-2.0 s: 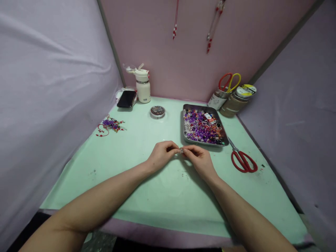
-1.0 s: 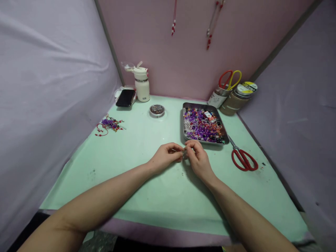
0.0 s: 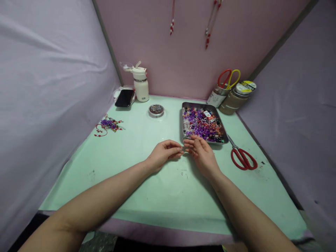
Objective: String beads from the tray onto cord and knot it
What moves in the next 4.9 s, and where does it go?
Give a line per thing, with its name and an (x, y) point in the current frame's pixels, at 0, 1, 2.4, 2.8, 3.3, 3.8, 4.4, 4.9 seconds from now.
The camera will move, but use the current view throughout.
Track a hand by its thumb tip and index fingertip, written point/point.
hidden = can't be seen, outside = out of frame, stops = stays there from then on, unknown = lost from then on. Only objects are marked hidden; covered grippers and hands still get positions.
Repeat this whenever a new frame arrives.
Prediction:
right hand: (195, 138)/(191, 138) (186, 146)/(187, 146) (187, 149)/(183, 149) (187, 150)/(185, 151) stops

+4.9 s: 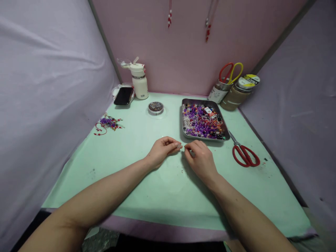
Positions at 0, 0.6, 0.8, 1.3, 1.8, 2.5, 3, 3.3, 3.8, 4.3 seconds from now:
right hand: (187, 148)/(185, 151) (185, 148)/(182, 149) (184, 147)/(183, 148) (185, 147)/(184, 149) (187, 147)/(186, 148) (187, 147)/(186, 149) (186, 147)/(186, 149) (186, 147)/(185, 149) (183, 147)/(184, 144) (183, 147)/(185, 144)

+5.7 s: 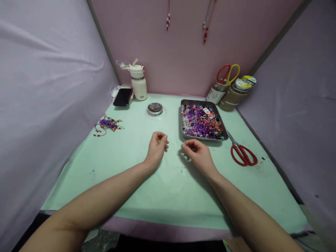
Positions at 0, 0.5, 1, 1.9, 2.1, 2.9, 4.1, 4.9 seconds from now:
clear cord with small pale beads: (182, 146) (180, 144) (179, 148) (178, 146) (176, 146) (175, 148) (177, 148) (178, 150)
left hand: (166, 135)/(165, 137) (178, 145)/(180, 142) (178, 146)/(179, 149) (178, 145)/(178, 144) (177, 144)/(175, 139) (176, 144)/(175, 144) (174, 145)/(174, 145) (177, 148)/(178, 148)
right hand: (182, 145)/(184, 146) (181, 146)/(181, 146) (181, 146)/(179, 145) (179, 142)/(180, 144) (182, 141)/(181, 143) (179, 145)/(178, 146) (182, 145)/(180, 147) (179, 150)/(178, 151)

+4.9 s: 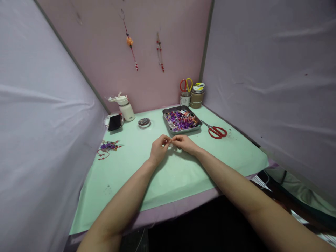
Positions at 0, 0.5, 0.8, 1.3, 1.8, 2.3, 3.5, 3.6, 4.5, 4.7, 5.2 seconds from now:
left hand: (170, 141)/(170, 141) (161, 136)/(161, 135) (163, 140)/(166, 139) (168, 138)/(168, 142) (170, 140)/(171, 144) (172, 141)/(171, 142) (169, 140)/(169, 140) (169, 140)/(169, 141) (168, 139)/(166, 138) (168, 139)/(166, 138) (170, 140)/(169, 140)
right hand: (171, 142)/(172, 144) (175, 136)/(176, 138) (175, 135)/(176, 136) (177, 134)/(179, 135) (172, 137)/(176, 138) (173, 137)/(175, 139) (173, 140)/(173, 143) (174, 141)/(174, 143) (171, 144)/(173, 147) (173, 140)/(174, 144) (171, 141)/(170, 142)

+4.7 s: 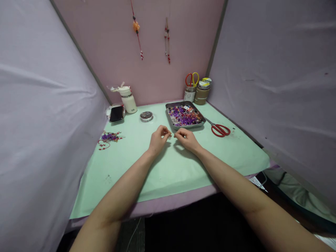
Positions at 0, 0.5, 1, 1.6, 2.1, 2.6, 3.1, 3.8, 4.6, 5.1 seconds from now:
left hand: (170, 133)/(168, 133) (173, 135)/(171, 134) (171, 133)/(169, 132) (168, 134)/(167, 133) (173, 134)/(170, 137) (175, 134)/(173, 136) (174, 133)/(172, 133) (175, 137)/(175, 137) (173, 133)/(171, 133) (173, 135)/(169, 133)
right hand: (175, 134)/(176, 138) (173, 136)/(172, 137) (174, 135)/(176, 136) (178, 130)/(181, 132) (176, 132)/(179, 131) (175, 132)/(178, 132) (176, 131)/(179, 132) (176, 133)/(177, 134) (176, 133)/(177, 136) (175, 134)/(174, 134)

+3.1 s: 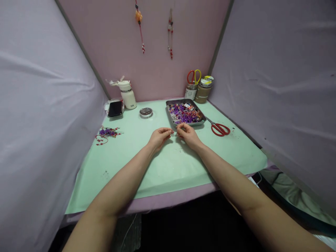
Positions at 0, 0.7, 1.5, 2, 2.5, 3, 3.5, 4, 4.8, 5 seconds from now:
left hand: (174, 130)/(172, 130) (174, 134)/(174, 135) (173, 130)/(171, 131) (173, 132)/(169, 130) (172, 132)/(168, 131) (171, 134)/(171, 134) (172, 132)/(171, 133) (170, 132)/(170, 132) (171, 133)/(172, 133) (166, 129)/(166, 128)
right hand: (177, 128)/(178, 130) (176, 130)/(177, 131) (176, 131)/(177, 133) (175, 131)/(173, 131) (173, 133)/(173, 132) (172, 136)/(172, 134) (173, 136)/(174, 134) (174, 132)/(176, 132) (175, 132)/(177, 133) (178, 128)/(180, 130)

